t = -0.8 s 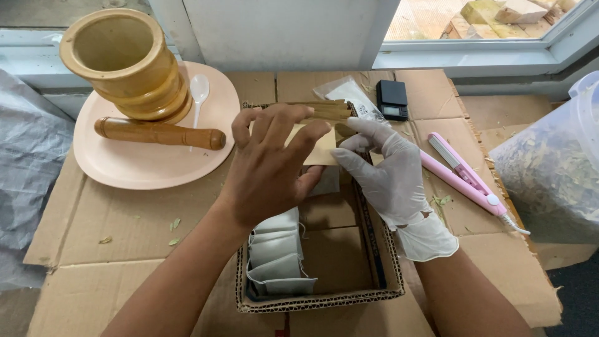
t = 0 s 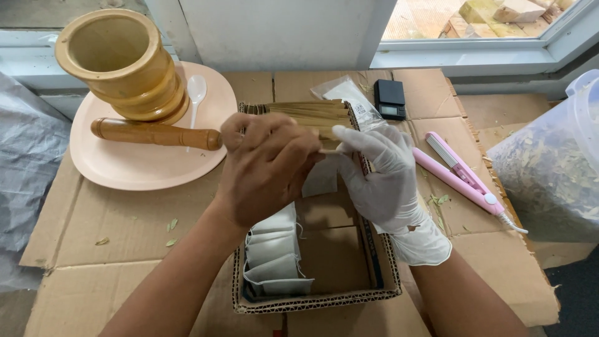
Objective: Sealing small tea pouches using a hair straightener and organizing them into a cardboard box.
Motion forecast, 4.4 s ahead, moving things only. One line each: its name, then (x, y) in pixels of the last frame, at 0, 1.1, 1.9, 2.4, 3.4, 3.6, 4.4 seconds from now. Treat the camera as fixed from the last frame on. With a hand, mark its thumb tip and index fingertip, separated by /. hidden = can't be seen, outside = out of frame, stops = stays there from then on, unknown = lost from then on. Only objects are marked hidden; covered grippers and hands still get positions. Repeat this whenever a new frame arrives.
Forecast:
brown kraft paper pouch: (318, 152) (317, 169) (313, 167) (316, 151) (317, 150) (320, 147) (311, 142)
left hand: (316, 147)/(311, 150) (321, 170)/(328, 156) (314, 182)/(320, 149) (298, 177)/(313, 120) (331, 177)/(296, 125) (309, 153)/(293, 121) (336, 175)/(293, 101)
right hand: (336, 152)/(337, 131) (331, 163)/(338, 169) (325, 166)/(346, 117) (337, 156)/(365, 101) (340, 156)/(359, 104) (349, 152)/(360, 106) (327, 171)/(369, 94)

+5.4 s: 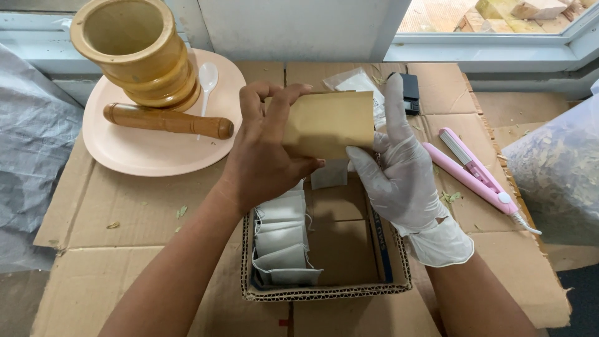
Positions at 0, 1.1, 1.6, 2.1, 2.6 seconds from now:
brown kraft paper pouch: (326, 124) (321, 127) (319, 122) (315, 128) (312, 136)
left hand: (325, 165)/(305, 90) (327, 162)/(314, 93) (323, 159)/(303, 81) (341, 164)/(305, 80) (331, 168)/(311, 97)
right hand: (351, 149)/(400, 82) (344, 157)/(380, 95) (348, 152)/(393, 87) (347, 155)/(385, 90) (341, 158)/(375, 92)

